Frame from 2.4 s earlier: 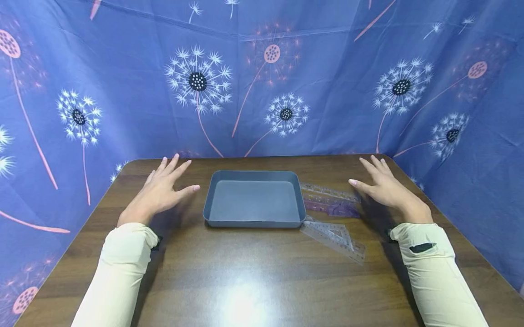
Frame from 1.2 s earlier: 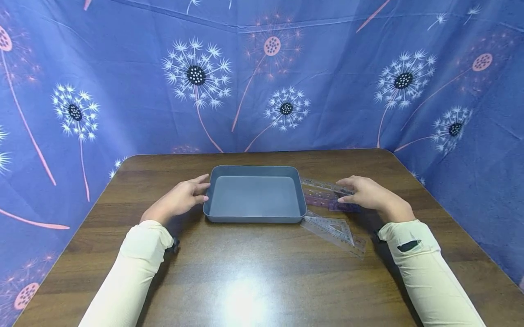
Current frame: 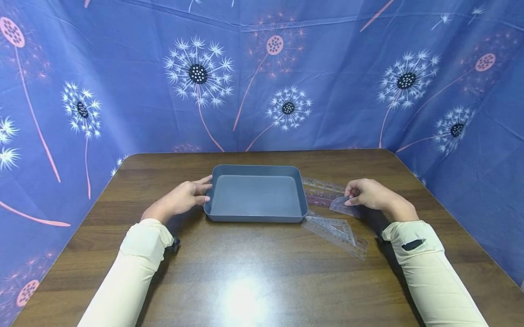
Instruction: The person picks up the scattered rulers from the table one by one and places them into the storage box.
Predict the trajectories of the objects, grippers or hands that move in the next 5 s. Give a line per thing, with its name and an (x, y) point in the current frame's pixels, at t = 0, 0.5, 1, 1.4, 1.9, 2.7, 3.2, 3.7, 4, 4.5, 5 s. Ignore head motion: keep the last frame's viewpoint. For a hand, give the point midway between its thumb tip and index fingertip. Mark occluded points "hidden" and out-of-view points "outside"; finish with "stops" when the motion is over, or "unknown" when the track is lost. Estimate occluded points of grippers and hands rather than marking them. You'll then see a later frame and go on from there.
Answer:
clear plastic protractor: (344, 205) (345, 203) (328, 183) (292, 184) (281, 204) (281, 211) stops
right hand: (353, 203) (356, 198) (340, 179) (303, 181) (287, 201) (287, 210) (286, 207) (311, 185) (327, 188) (333, 213) (333, 222)

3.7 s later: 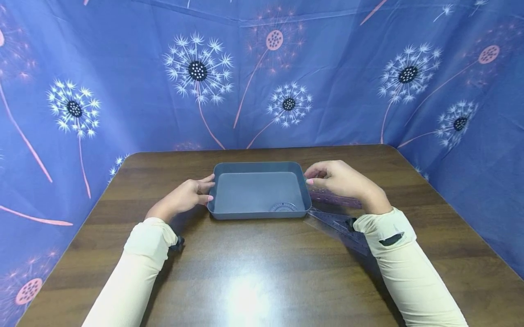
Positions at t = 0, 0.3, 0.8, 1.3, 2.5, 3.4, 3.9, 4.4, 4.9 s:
clear triangular set square: (337, 222) (337, 222) (337, 222) (340, 223) (344, 224) (338, 196) (325, 177) (295, 185) (288, 198)
right hand: (312, 181) (328, 184) (334, 209) (335, 218) (335, 218) (335, 174) (328, 152) (305, 160) (300, 174)

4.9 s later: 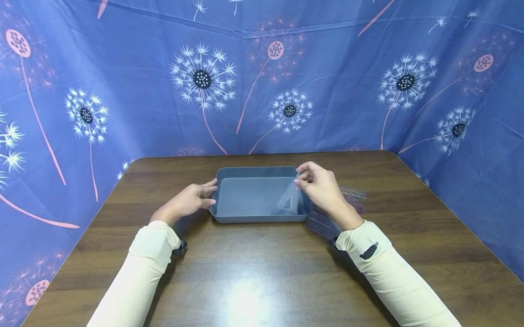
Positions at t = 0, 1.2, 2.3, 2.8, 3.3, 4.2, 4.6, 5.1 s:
clear triangular set square: (289, 201) (257, 210) stops
clear ruler with circular holes: (350, 193) (350, 193) (350, 193) (350, 193) (336, 188) stops
right hand: (301, 177) (285, 215) (301, 195) (344, 181) (365, 193) stops

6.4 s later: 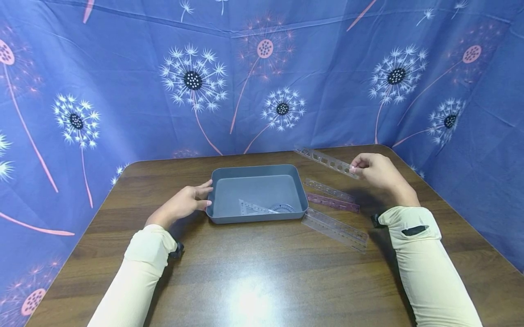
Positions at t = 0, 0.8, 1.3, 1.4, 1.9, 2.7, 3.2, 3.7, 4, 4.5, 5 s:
clear ruler with circular holes: (328, 162) (306, 160) (282, 185) (278, 189) (267, 206) (257, 212) stops
right hand: (359, 171) (340, 169) (319, 186) (316, 190) (303, 202) (295, 208) (292, 218) (291, 212) (303, 191) (342, 169) (348, 188)

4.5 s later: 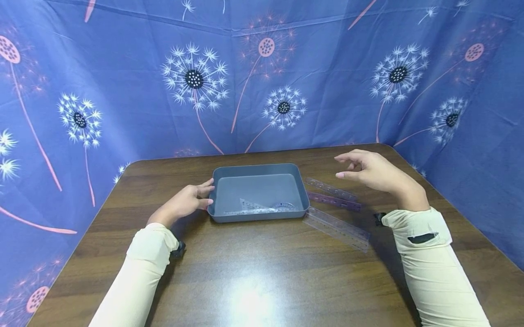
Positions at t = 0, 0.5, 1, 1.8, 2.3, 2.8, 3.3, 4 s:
right hand: (342, 168) (348, 187) (346, 203) (346, 205) (345, 205) (343, 205) (344, 205) (346, 202)

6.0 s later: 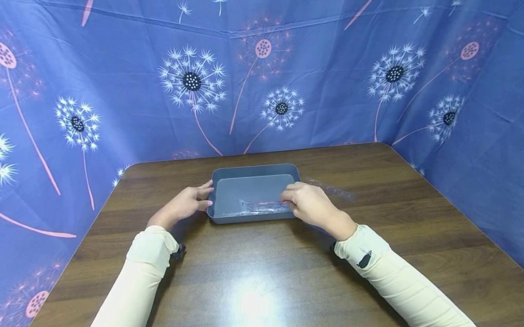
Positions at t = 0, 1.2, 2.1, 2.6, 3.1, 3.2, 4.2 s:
right hand: (287, 205) (283, 215) (295, 202) (322, 180) (343, 177) (345, 180) (351, 196)

